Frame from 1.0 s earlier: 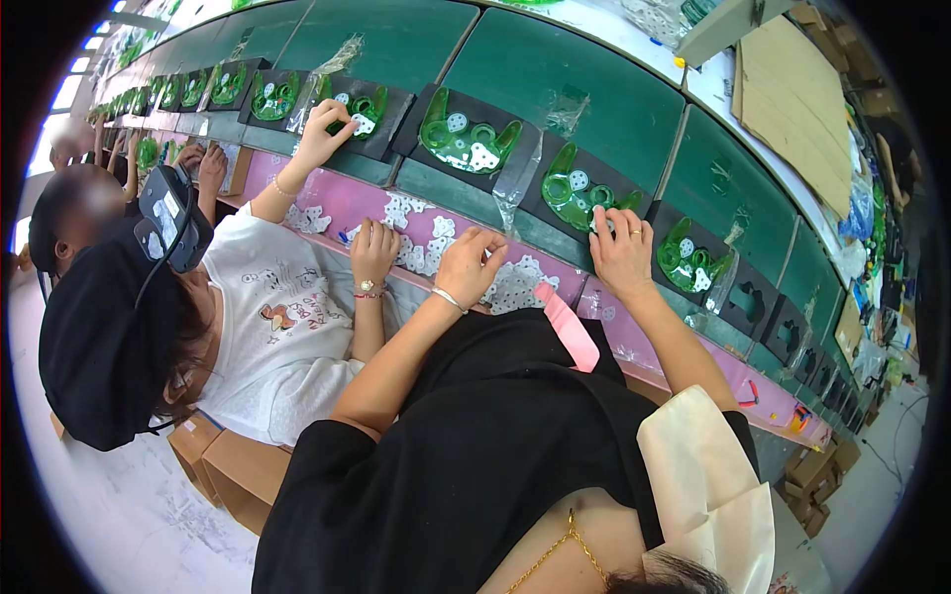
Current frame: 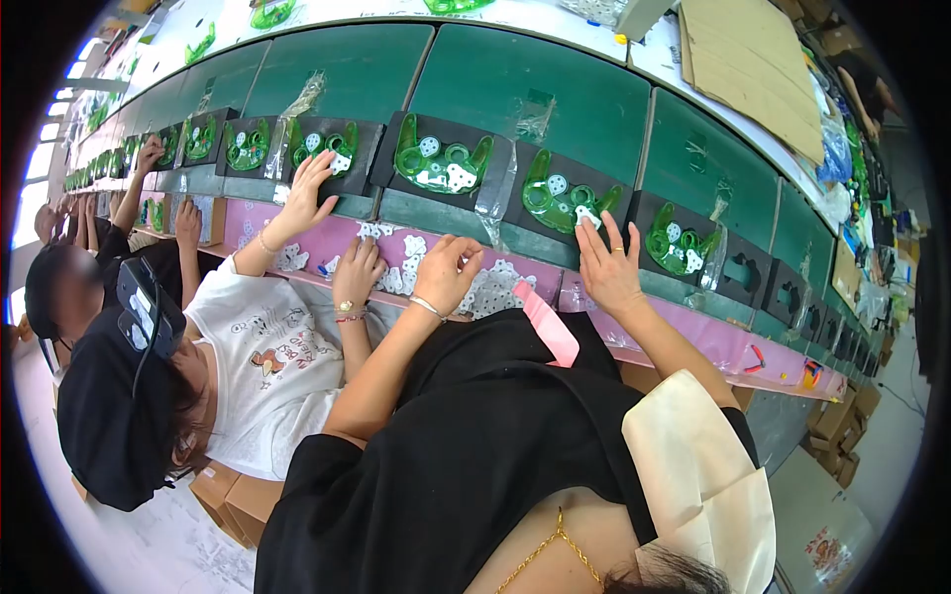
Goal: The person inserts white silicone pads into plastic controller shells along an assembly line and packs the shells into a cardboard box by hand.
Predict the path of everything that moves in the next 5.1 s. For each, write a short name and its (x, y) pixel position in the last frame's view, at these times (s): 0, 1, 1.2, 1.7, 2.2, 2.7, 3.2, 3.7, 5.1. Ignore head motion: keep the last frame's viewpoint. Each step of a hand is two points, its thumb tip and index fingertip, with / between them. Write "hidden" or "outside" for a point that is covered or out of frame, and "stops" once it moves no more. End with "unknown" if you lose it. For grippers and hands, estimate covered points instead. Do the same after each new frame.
translucent green controller shell: (566, 200) (566, 200) (566, 200) (566, 200) (566, 200) (568, 205) (454, 171) (451, 174) (693, 261)
translucent green controller shell: (440, 165) (440, 165) (440, 165) (440, 165) (440, 165) (440, 165) (440, 165) (440, 165) (700, 272)
left hand: (480, 257)/(477, 251) (489, 228)/(490, 221) (494, 222)/(494, 216) (467, 231)/(468, 222) (495, 207)/(495, 195) (535, 166)/(527, 163) (416, 141)/(407, 136) (416, 144)/(409, 131) (683, 240)/(669, 223)
right hand: (586, 260)/(584, 229) (590, 266)/(590, 230) (592, 265)/(593, 232) (593, 261)/(591, 228) (620, 214)/(636, 203) (614, 192)/(616, 191) (497, 156)/(502, 156) (488, 167)/(496, 154) (731, 257)/(730, 249)

